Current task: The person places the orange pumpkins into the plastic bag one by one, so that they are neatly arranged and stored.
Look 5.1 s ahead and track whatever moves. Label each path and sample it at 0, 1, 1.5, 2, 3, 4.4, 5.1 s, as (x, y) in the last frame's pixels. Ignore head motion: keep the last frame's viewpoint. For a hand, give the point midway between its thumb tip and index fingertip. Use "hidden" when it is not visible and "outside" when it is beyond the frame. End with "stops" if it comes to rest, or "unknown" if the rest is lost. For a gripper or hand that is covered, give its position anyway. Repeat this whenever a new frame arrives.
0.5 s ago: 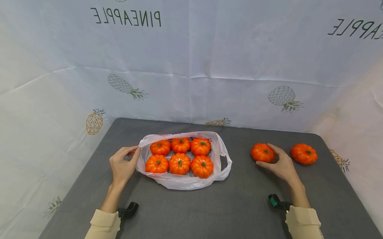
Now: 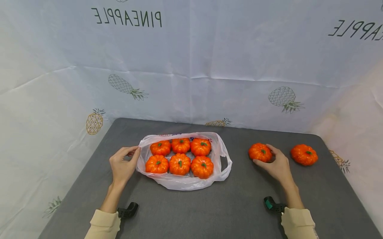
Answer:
small orange pumpkin: (260, 153) (232, 145) (200, 151) (182, 153) (169, 149) stops
right hand: (263, 154) (232, 146) (198, 151) (179, 153) (167, 149) (166, 149) (176, 146)

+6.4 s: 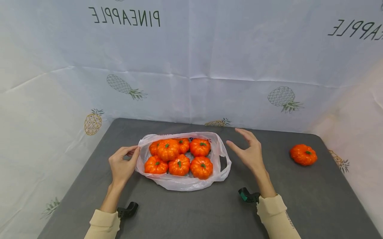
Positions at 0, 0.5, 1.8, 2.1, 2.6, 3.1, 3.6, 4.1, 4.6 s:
small orange pumpkin: (303, 155) (303, 155) (300, 155) (288, 156) (283, 154) (257, 144) (222, 145) (200, 149) (195, 150)
right hand: (232, 137) (268, 137) (303, 153) (291, 154) (284, 153) (257, 144) (221, 145) (197, 150) (191, 151)

